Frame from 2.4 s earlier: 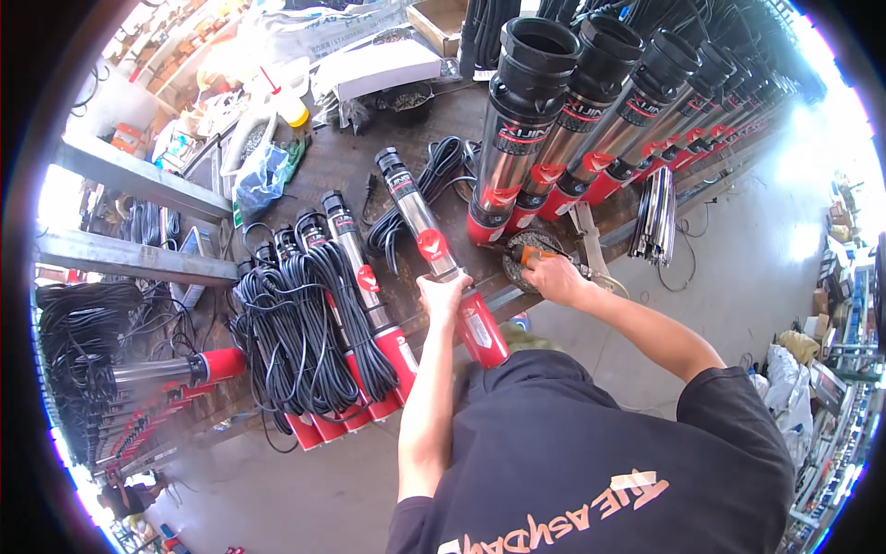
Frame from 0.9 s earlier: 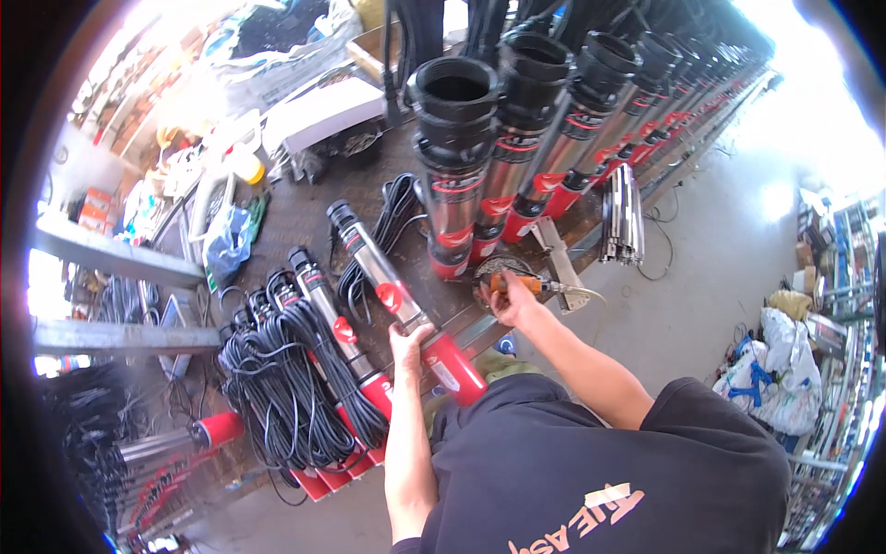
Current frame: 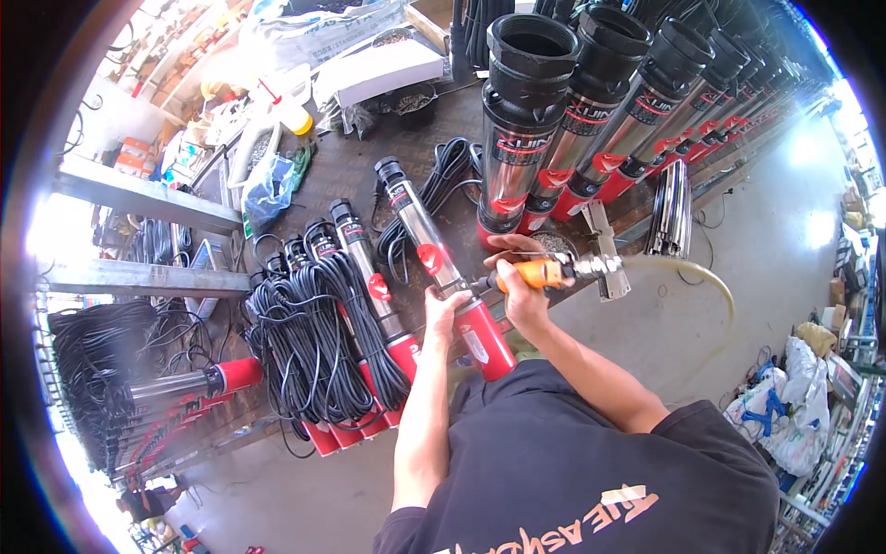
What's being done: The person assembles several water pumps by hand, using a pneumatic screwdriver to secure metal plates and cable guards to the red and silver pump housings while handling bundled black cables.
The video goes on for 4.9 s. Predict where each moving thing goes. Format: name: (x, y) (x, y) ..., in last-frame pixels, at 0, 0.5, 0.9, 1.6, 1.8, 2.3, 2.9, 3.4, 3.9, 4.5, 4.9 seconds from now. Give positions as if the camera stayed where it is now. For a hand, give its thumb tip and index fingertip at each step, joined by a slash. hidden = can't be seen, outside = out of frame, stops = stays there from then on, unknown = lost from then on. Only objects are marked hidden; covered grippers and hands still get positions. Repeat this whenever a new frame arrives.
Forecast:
orange pneumatic screwdriver: (537, 274) (517, 263) (516, 263) (517, 261) (512, 262) (512, 260) (511, 251) (640, 295) (641, 288) (628, 275) (623, 282)
left hand: (466, 293)/(447, 283) (468, 291)/(447, 281) (470, 291)/(449, 281) (470, 291)/(449, 282) (469, 292)/(447, 282) (468, 295)/(447, 284) (462, 292)/(441, 282) (551, 267)/(544, 270) (538, 259)/(543, 264) (529, 256)/(537, 266) (518, 263)/(530, 269)
right hand: (503, 264)/(505, 239) (483, 261)/(496, 248) (484, 261)/(495, 249) (482, 259)/(493, 249) (478, 263)/(489, 251) (477, 263)/(487, 252) (480, 254)/(486, 243) (613, 274)/(627, 264) (609, 268)/(625, 256) (596, 260)/(609, 246) (589, 269)/(603, 250)

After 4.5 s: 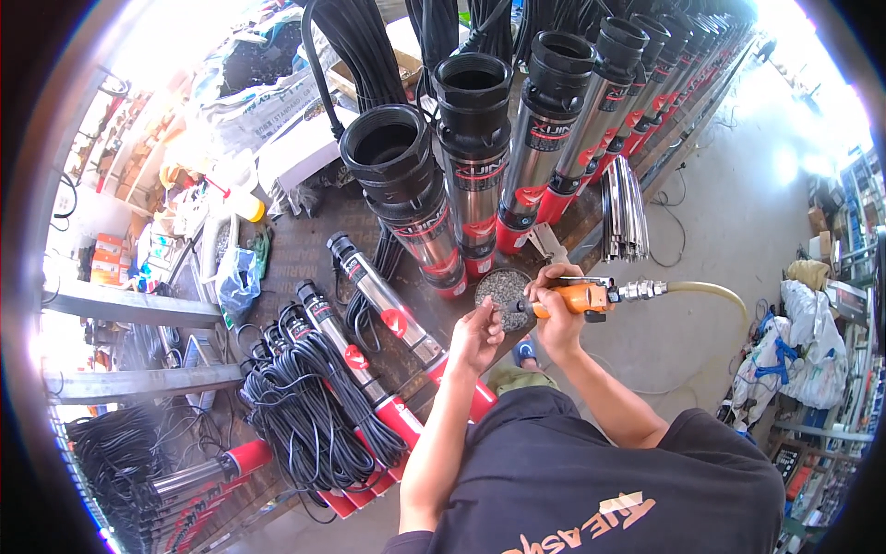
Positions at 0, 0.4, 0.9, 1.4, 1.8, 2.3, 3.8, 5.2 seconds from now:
orange pneumatic screwdriver: (577, 298) (573, 305) (495, 343) (478, 325) (466, 341) (494, 321) (361, 260) (357, 224)
left hand: (484, 299)/(495, 306) (475, 308)/(488, 310) (434, 353)/(445, 352) (415, 365)/(426, 367) (412, 360)/(423, 363) (441, 335)/(431, 349) (364, 268)/(370, 268) (358, 283)/(366, 287)
right hand: (542, 292)/(551, 275) (538, 302)/(546, 281) (467, 345)/(472, 331) (449, 333)/(453, 322) (449, 348)/(446, 344) (467, 321)/(468, 308) (345, 267)/(339, 257) (338, 242)/(332, 229)

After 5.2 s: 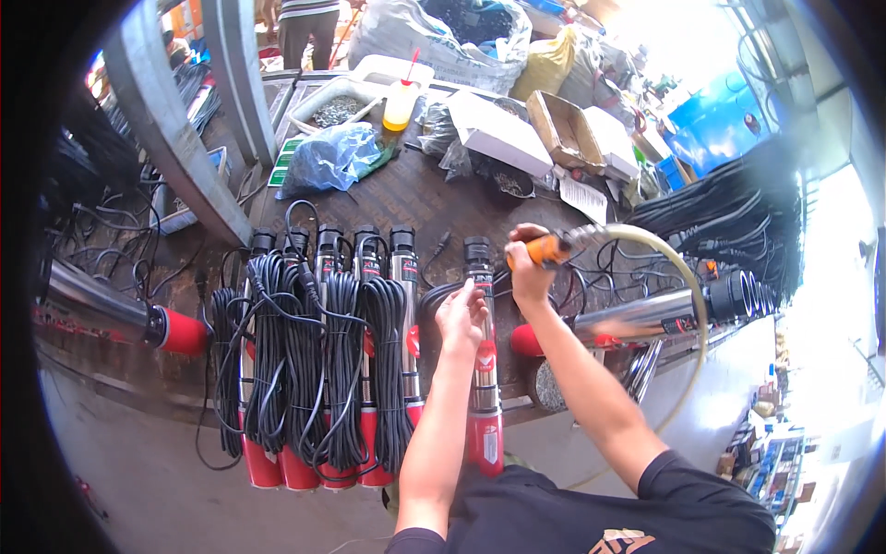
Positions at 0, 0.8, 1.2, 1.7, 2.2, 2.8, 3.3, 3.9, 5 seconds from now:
orange pneumatic screwdriver: (547, 249) (579, 288) (566, 292) (564, 289) (562, 277) (536, 256) (529, 235) (525, 238) (658, 458)
left hand: (468, 280)/(468, 288) (496, 282)/(506, 291) (495, 283)/(506, 286) (492, 283)/(504, 283) (492, 273)/(502, 277) (490, 272)/(494, 267) (509, 300)/(519, 298) (433, 300)/(447, 300) (543, 378)/(540, 376)
right hand: (513, 243)/(521, 230) (553, 280)/(563, 259) (544, 283)/(554, 263) (540, 280)/(550, 263) (540, 271)/(548, 254) (514, 253)/(520, 241) (505, 239)/(511, 227) (493, 239)/(493, 237) (630, 444)/(635, 426)

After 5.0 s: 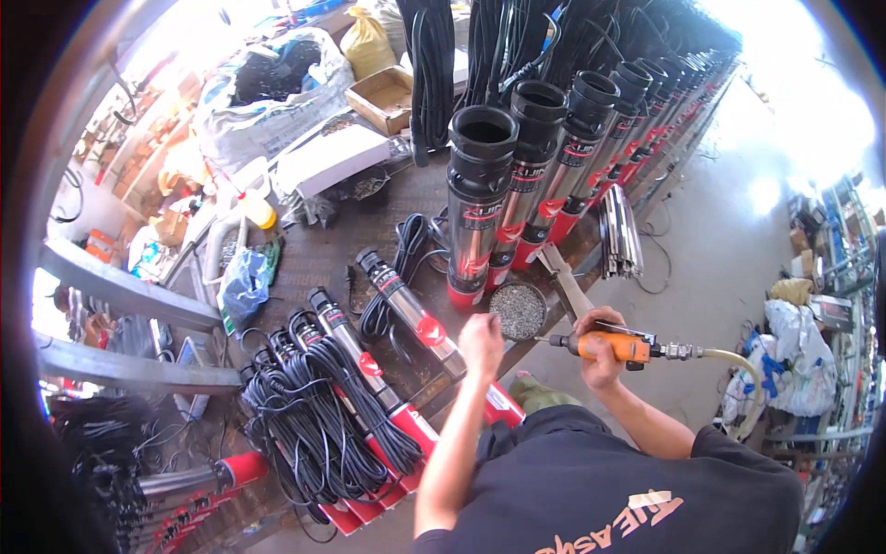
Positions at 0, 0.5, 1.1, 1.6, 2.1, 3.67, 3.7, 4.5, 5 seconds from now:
red and silver water pump: (436, 339) (429, 352) (403, 360) (445, 366) (443, 366) (452, 356) stops
orange pneumatic screwdriver: (616, 346) (534, 332) (524, 315) stops
long metal cable guard: hidden hidden hidden hidden hidden hidden hidden (613, 211) (624, 242)
left hand: (497, 318)/(494, 318) (457, 364)/(411, 373) (434, 375)/(393, 372) (476, 377)/(452, 369) (471, 375)/(440, 381) (444, 401)/(438, 397) (444, 400)/(438, 396) (446, 412)/(445, 410) (504, 382)/(497, 374)
right hand: (597, 338)/(593, 316) (516, 317)/(501, 334) (409, 312)/(408, 324) (510, 441)/(516, 413) (513, 427)/(515, 409) (604, 221)/(610, 220) (604, 221)/(611, 220) (609, 216)/(609, 216) (622, 238)/(617, 250)

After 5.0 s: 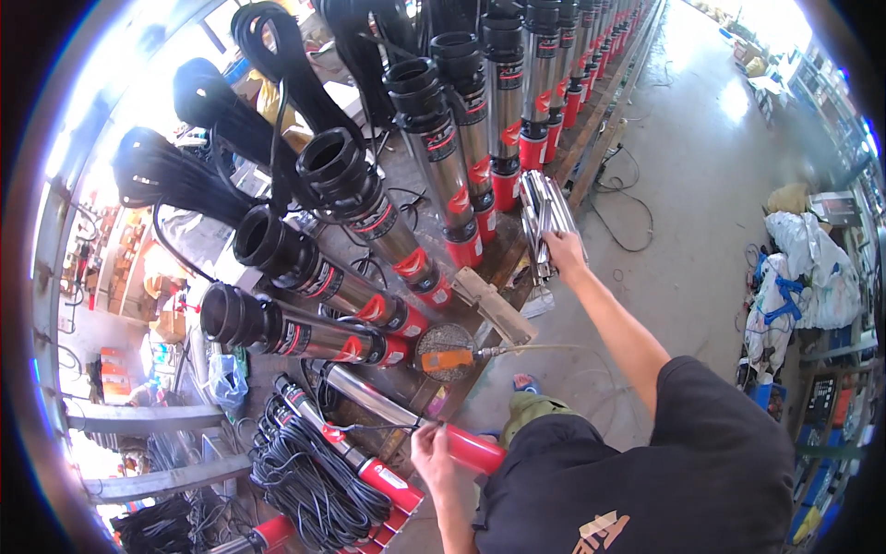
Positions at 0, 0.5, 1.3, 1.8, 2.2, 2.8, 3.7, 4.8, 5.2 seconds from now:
long metal cable guard: (548, 235) (464, 410) (422, 415) (442, 453) (417, 432) (367, 372) (343, 352) (389, 393) (389, 395)
left hand: (440, 431)/(433, 424) (471, 416)/(460, 406) (393, 460)/(354, 447) (433, 437)/(421, 439) (382, 429)/(375, 432) (317, 349)/(319, 344) (315, 327)/(326, 329) (361, 372)/(357, 381) (360, 371)/(350, 379)
right hand: (543, 232)/(544, 246) (465, 391)/(474, 413) (434, 424)/(428, 405) (417, 448)/(425, 434) (439, 435)/(438, 420) (381, 405)/(389, 389) (344, 368)/(353, 349) (400, 405)/(394, 379) (476, 368)/(465, 370)

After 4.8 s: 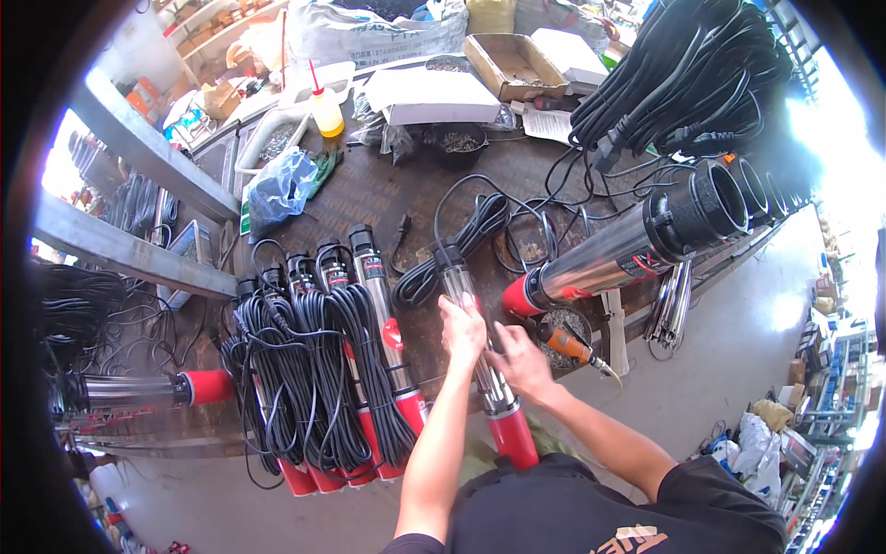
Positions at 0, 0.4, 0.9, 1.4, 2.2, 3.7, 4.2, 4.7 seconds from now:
orange pneumatic screwdriver: (568, 343) (568, 343) (568, 343) (568, 343) (568, 343) (568, 343) (562, 340) (664, 395)
left hand: (468, 295)/(443, 297) (468, 293)/(440, 290) (467, 291)/(441, 291) (470, 292)/(441, 290) (477, 293)/(442, 277) (476, 292)/(444, 274) (466, 292)/(436, 273) (465, 293)/(437, 273)
right hand: (491, 355)/(500, 326) (573, 368)/(564, 362) (562, 362)/(555, 357) (566, 363)/(564, 361) (457, 268)/(458, 261) (478, 285)/(483, 286) (564, 325)/(547, 332) (657, 398)/(651, 353)

